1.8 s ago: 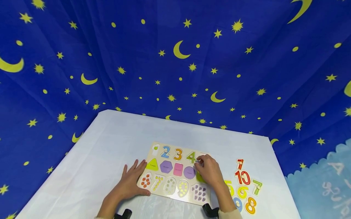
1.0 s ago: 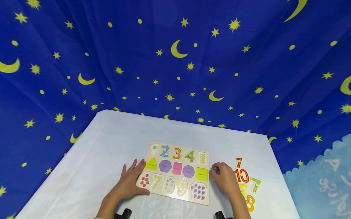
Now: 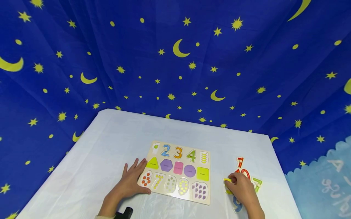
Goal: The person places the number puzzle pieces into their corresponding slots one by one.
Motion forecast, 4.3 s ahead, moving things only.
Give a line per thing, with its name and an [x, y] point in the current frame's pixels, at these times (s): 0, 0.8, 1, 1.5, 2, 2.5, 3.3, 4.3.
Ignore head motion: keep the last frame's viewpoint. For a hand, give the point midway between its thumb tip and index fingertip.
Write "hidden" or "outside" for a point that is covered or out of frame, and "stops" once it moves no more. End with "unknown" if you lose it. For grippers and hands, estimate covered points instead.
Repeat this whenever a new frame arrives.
yellow number 5 puzzle piece: [228, 186] [228, 186] [228, 185] [226, 181] [223, 176] [222, 174] [216, 168] [213, 165]
right hand: [225, 181] [228, 188] [228, 187] [226, 182] [224, 177] [222, 174] [216, 169] [212, 164]

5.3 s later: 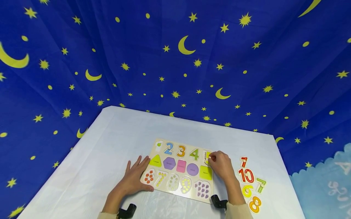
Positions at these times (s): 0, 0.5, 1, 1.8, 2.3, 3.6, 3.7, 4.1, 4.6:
right hand: [209, 158] [206, 157] [206, 156] [211, 157] [221, 160] [243, 175] [244, 176] stops

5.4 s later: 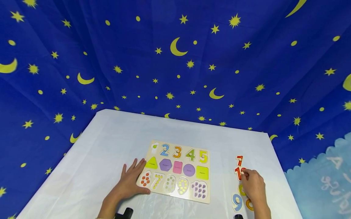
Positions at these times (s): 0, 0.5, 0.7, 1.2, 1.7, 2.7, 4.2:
red number 10 puzzle piece: [241, 174] [241, 174] [241, 174] [238, 172] [231, 174] [224, 177] [215, 180]
right hand: [243, 174] [243, 174] [241, 173] [237, 172] [230, 174] [223, 177] [214, 179]

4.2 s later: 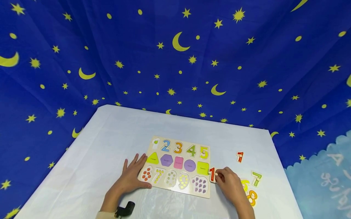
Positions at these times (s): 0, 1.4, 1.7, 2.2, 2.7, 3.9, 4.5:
red number 10 puzzle piece: [216, 176] [205, 181] [202, 182] [199, 184] stops
right hand: [214, 175] [203, 181] [201, 182] [199, 184] [198, 185] [212, 185] [223, 189]

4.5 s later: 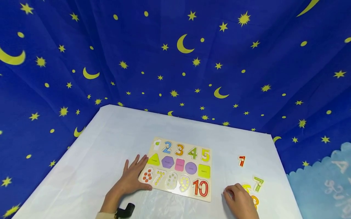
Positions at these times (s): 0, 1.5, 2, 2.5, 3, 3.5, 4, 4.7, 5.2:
blue number 9 puzzle piece: [238, 201] [238, 201] [238, 201] [238, 201] [237, 200] [232, 196] [226, 193] [219, 188] [210, 185]
right hand: [224, 193] [237, 203] [238, 202] [238, 202] [237, 200] [232, 194] [228, 192] [219, 187] [210, 185]

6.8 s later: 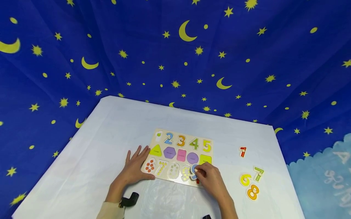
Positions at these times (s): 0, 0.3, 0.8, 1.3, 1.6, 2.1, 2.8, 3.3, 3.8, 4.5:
blue number 9 puzzle piece: [194, 172] [191, 171] [187, 172] stops
right hand: [194, 171] [191, 171] [186, 171] [185, 172] [185, 173] [186, 173] [190, 171] [215, 175] [240, 181] [246, 182]

